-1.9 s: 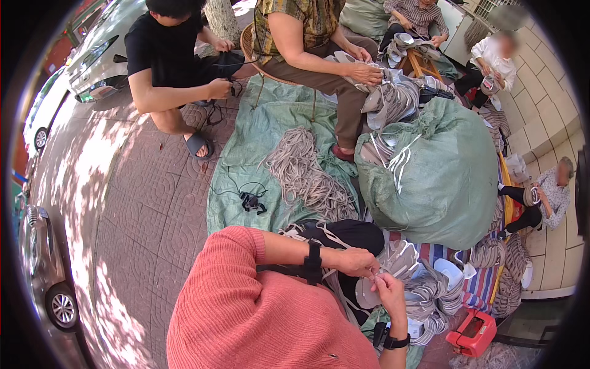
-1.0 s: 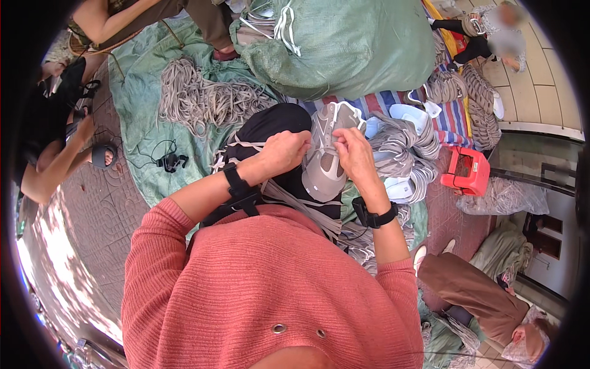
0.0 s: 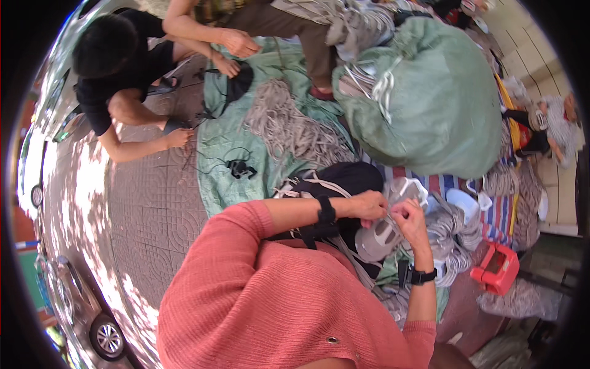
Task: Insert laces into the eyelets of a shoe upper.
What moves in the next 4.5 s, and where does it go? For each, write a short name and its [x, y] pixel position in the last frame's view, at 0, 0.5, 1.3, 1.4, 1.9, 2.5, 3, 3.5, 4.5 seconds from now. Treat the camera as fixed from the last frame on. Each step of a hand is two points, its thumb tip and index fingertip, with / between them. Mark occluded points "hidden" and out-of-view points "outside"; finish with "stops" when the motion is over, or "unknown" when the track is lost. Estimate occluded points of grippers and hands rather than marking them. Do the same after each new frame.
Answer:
left hand: [382, 213]/[379, 217] [372, 208]/[368, 210] [382, 207]/[392, 194] [382, 209]/[394, 196] [379, 212]/[386, 202] [378, 211]/[384, 203] [283, 100]/[267, 80] [389, 196]/[393, 189] [378, 207]/[383, 201]

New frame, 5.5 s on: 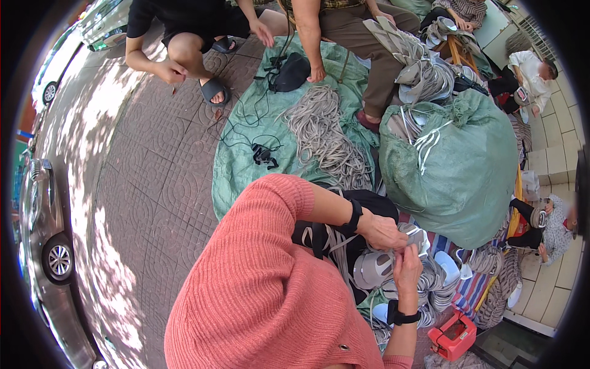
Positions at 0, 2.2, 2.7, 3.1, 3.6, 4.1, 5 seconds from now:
flat gray shoelace: [394, 254] [386, 250] [388, 250] [391, 253] [394, 247] [387, 265] [388, 272]
left hand: [385, 249]/[395, 245] [368, 246]/[372, 241] [376, 233]/[379, 230] [389, 235]/[389, 232] [382, 240]/[390, 238] [390, 255]/[397, 245] [393, 252]/[395, 246]
right hand: [399, 253]/[404, 254] [396, 257]/[401, 256] [399, 254]/[399, 254] [425, 256]/[421, 260] [448, 255]/[446, 254] [386, 275]/[371, 284] [402, 319]/[397, 322]

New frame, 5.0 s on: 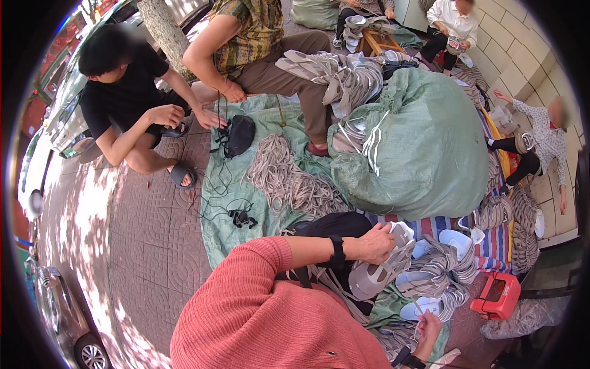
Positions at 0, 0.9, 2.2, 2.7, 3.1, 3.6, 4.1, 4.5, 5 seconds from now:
gray and white shoe upper: [381, 263] [382, 263] [382, 262] [382, 262] [382, 262] [376, 260] [375, 259] [373, 259] [369, 257]
flat gray shoelace: [392, 275] [389, 266] [369, 255] [377, 261] [382, 263] [378, 266] [381, 263] [376, 266] [372, 261]
left hand: [385, 256]/[385, 250] [393, 257]/[383, 249] [168, 161]/[170, 160] [343, 225]/[342, 228] [392, 245]/[399, 238] [380, 256]/[388, 245] [373, 264]/[379, 254] [372, 263]/[375, 259] [369, 263]/[375, 258]
right hand: [429, 310]/[426, 315] [428, 357]/[433, 358] outside [406, 272]/[403, 269] [396, 267]/[394, 263] [380, 272]/[372, 277] [383, 271]/[377, 274] [377, 273]/[375, 275] [376, 268]/[373, 271]

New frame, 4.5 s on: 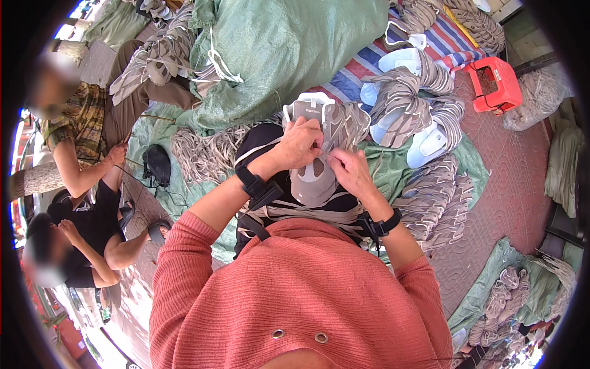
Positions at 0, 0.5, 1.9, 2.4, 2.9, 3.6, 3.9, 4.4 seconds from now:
flat gray shoelace: [324, 153] [317, 152] [304, 147] [302, 143] [301, 139] [318, 144] [320, 138] [333, 145]
left hand: [318, 153]/[316, 148] [316, 155]/[317, 146] [286, 99]/[292, 92] unknown
right hand: [330, 158]/[332, 161] [326, 154]/[328, 159] [334, 149]/[332, 138] [341, 146]/[336, 142] [338, 142]/[335, 138] [327, 139]/[322, 137] [331, 138]/[327, 134] [342, 142]/[339, 135]

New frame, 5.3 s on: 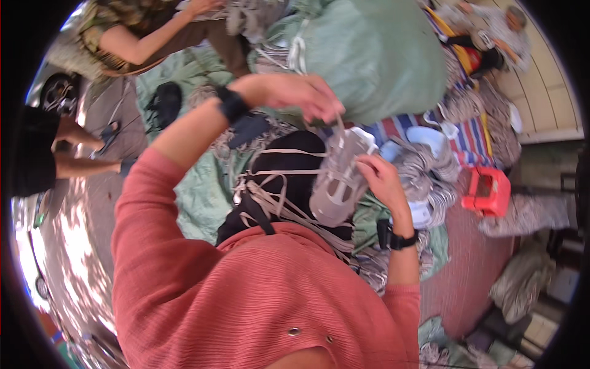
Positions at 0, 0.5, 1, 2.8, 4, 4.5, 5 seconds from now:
gray and white shoe upper: [341, 175] [352, 181] [352, 181] [352, 181] [343, 183] [365, 179] [365, 179]
flat gray shoelace: [339, 157] [354, 185] [379, 196] [395, 187] [414, 139] [406, 176] [358, 180]
left hand: [337, 111]/[326, 121] [306, 143]/[304, 134] [360, 35]/[360, 38] unknown
right hand: [361, 166]/[360, 162] [507, 128]/[491, 114] unknown

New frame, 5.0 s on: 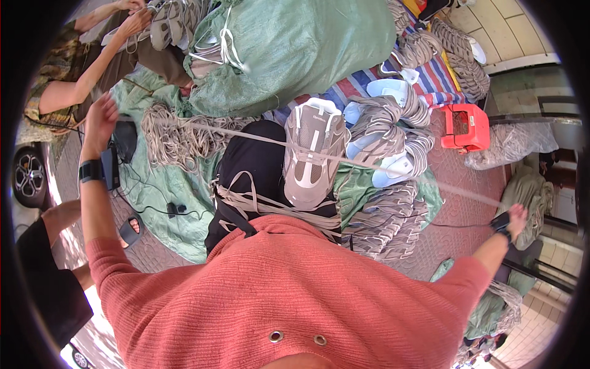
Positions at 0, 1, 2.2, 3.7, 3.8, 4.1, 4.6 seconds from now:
flat gray shoelace: [313, 154] [295, 152] [302, 155] [314, 144] [309, 144] [326, 152] [327, 153]
left hand: [126, 88]/[126, 97] [271, 150]/[281, 146] [289, 151]/[287, 150] [283, 121]/[278, 123] [287, 122]/[282, 124] [295, 150]/[297, 146] [301, 149]/[303, 144]
right hand: [543, 223]/[544, 222] [301, 180]/[296, 180] [312, 149]/[308, 143] [444, 122]/[440, 112] [460, 132]/[456, 120] [514, 184]/[513, 174] [500, 160]/[499, 151]

